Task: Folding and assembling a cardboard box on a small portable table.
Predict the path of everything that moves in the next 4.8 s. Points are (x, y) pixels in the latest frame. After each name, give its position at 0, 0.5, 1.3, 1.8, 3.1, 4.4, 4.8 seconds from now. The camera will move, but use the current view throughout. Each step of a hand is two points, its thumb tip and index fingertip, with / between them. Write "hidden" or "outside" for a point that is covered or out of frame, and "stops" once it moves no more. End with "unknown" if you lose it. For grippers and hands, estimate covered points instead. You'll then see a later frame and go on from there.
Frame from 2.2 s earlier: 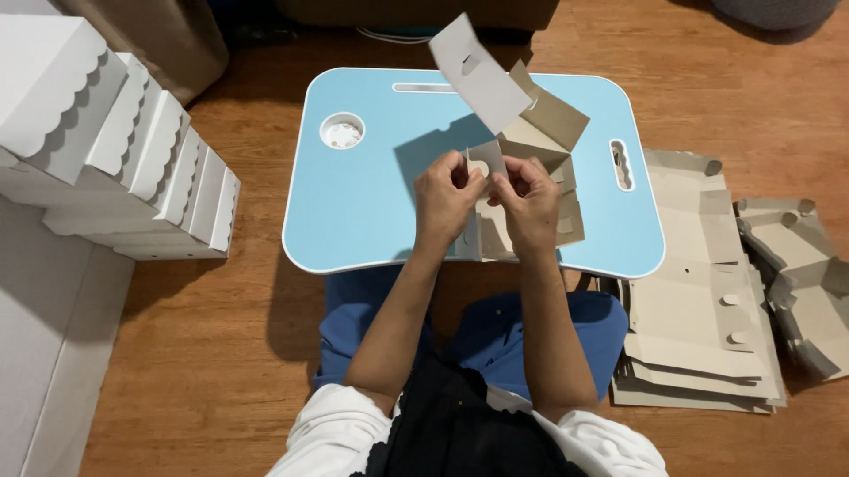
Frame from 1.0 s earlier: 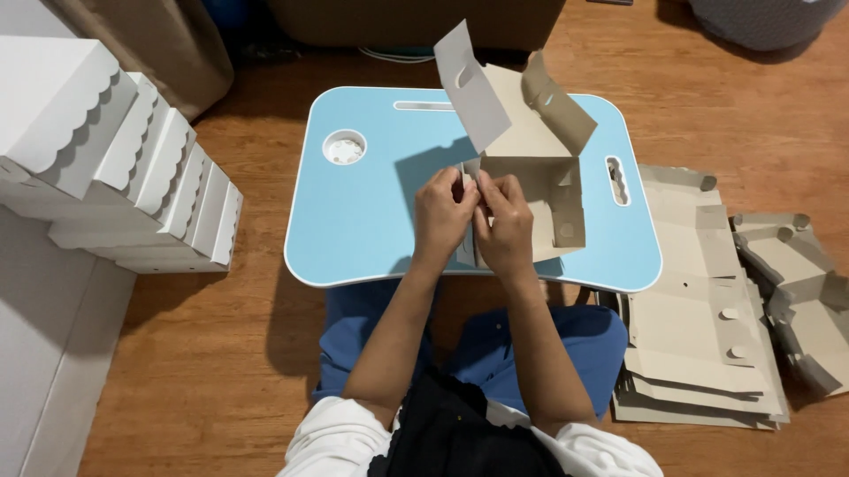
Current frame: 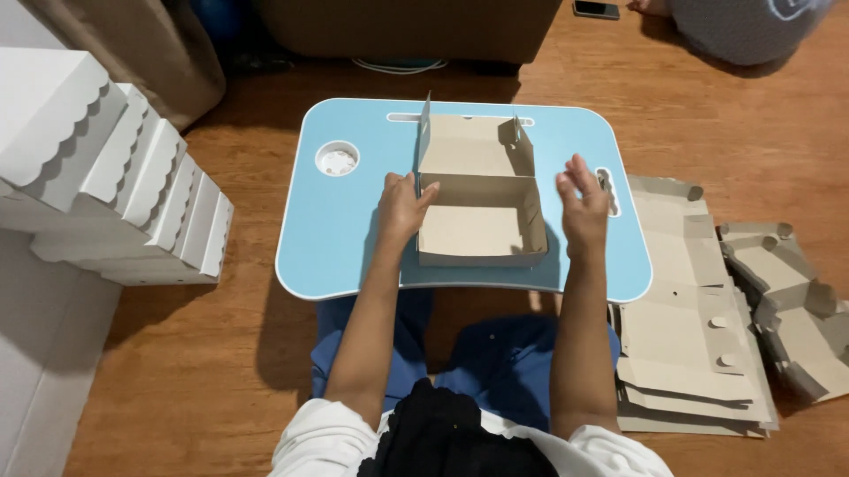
white cardboard box with hinged lid: (479, 196) (480, 193) (483, 178) (500, 161) (479, 220) stops
left hand: (436, 188)/(411, 180) (421, 186)/(413, 197) (441, 136)/(419, 112) (423, 148)/(405, 108) (543, 244)/(551, 238) (438, 219)/(438, 212) (552, 230)/(552, 233)
right hand: (555, 177)/(570, 157) (521, 182)/(532, 158) (550, 120)/(539, 105) (543, 160)/(581, 98) (563, 236)/(568, 234) (582, 220)/(579, 229) (563, 230)/(565, 233)

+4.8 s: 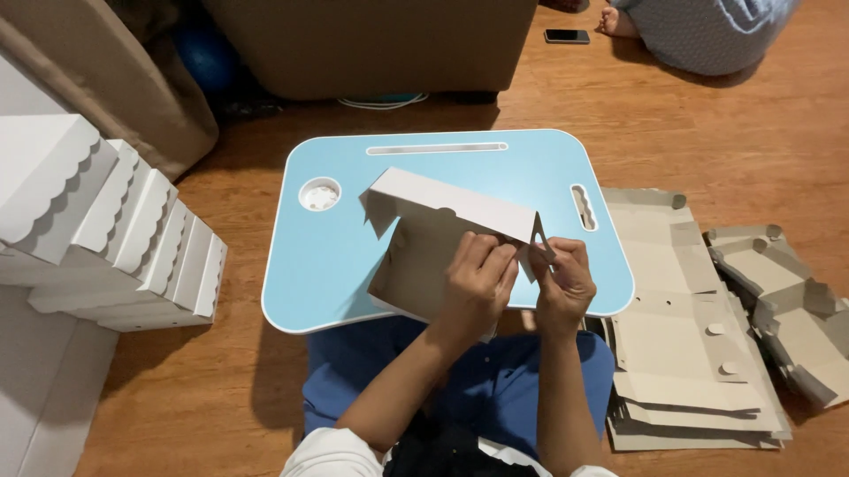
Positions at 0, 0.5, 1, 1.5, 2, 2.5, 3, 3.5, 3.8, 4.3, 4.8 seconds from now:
white cardboard box with hinged lid: (448, 245) (440, 234) (438, 227) (440, 219) (439, 212) (437, 222) (443, 208) (440, 210) (441, 210) (436, 213) (434, 215)
left hand: (512, 249)/(512, 253) (504, 242)/(505, 244) (501, 242)/(503, 239) (506, 234)/(502, 234) (498, 232)/(496, 225) (507, 232)/(503, 231) (502, 233)/(500, 227) (496, 236)/(504, 230) (497, 232)/(502, 227) (502, 234)/(505, 224) (500, 260)/(502, 208)
right hand: (528, 249)/(531, 252) (512, 243)/(512, 245) (510, 236)/(508, 239) (514, 232)/(513, 235) (507, 229)/(507, 230) (509, 228)/(510, 230) (510, 230)/(513, 228) (506, 226)/(509, 226) (504, 226)/(507, 226) (514, 229)/(515, 227) (485, 251)/(500, 217)

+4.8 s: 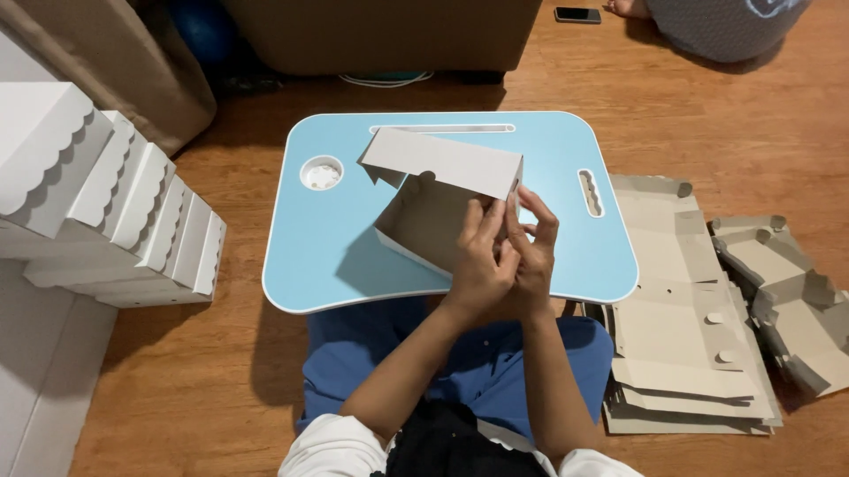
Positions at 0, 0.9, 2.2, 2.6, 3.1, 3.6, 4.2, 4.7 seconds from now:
white cardboard box with hinged lid: (443, 196) (473, 216) (507, 208) (507, 206) (511, 203) (522, 204) (511, 228) (469, 181)
left hand: (510, 244)/(514, 190) (416, 205)/(393, 167) (452, 228)/(447, 227) (458, 225)/(453, 228) (464, 217)/(458, 224) (470, 218)/(467, 210) (465, 214)/(436, 161) (426, 156)/(400, 104)
right hand: (494, 234)/(512, 199) (523, 217)/(563, 192) (470, 223)/(479, 234) (468, 227)/(475, 230) (478, 233)/(480, 218) (476, 233)/(483, 212) (560, 241)/(560, 228) (517, 160)/(518, 151)

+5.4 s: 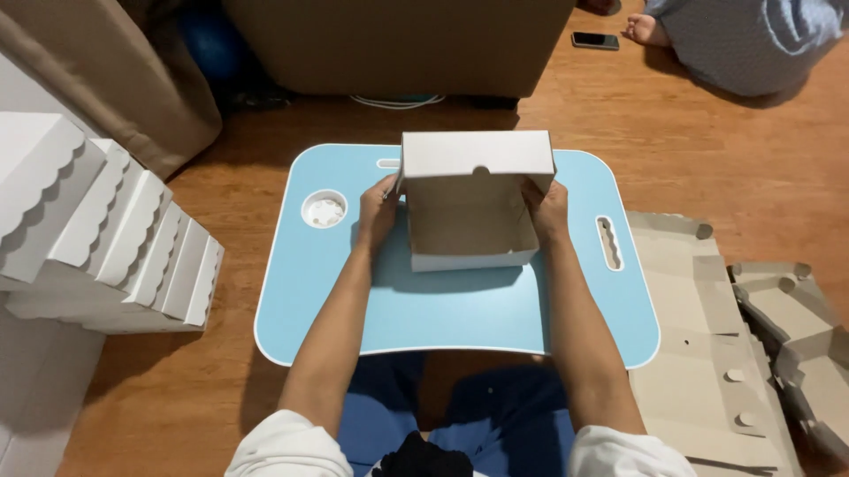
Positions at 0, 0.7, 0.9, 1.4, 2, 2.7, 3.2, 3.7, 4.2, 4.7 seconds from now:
white cardboard box with hinged lid: (474, 199) (472, 217) (474, 219) (471, 216) (468, 213) (453, 192) (456, 193) (470, 195) (458, 190) (457, 182)
left hand: (404, 176)/(414, 175) (406, 197)/(411, 164) (402, 197)/(407, 161) (444, 203)/(439, 150) (442, 205)/(440, 178) (380, 159)/(407, 156) (392, 172)/(406, 159) (470, 232)/(470, 185) (445, 228)/(472, 191) (458, 226)/(453, 180)
right hand: (518, 172)/(526, 196) (523, 180)/(523, 162) (541, 185)/(537, 158) (514, 205)/(506, 161) (539, 182)/(536, 171) (555, 178)/(535, 159) (539, 179)/(532, 160) (530, 183)/(530, 163) (519, 192)/(522, 171) (519, 180)/(542, 163)

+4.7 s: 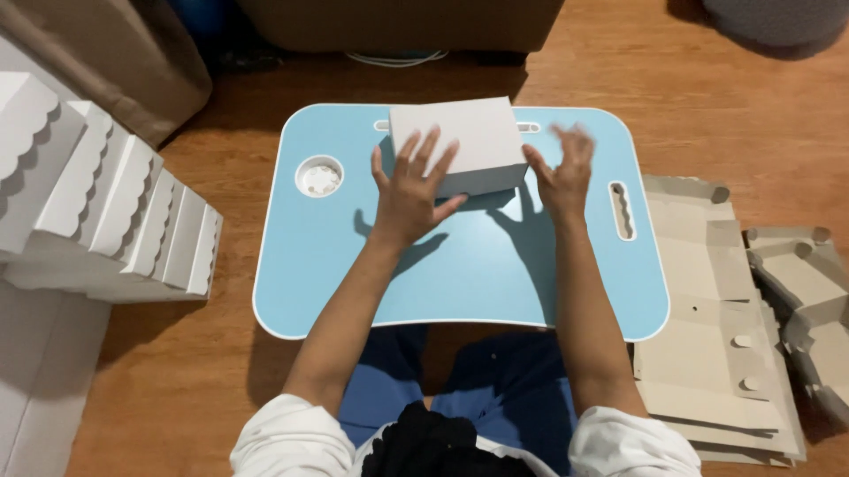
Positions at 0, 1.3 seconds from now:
left hand: (460, 194)/(454, 144) (424, 150)/(400, 116)
right hand: (525, 143)/(551, 123) (513, 113)/(519, 99)

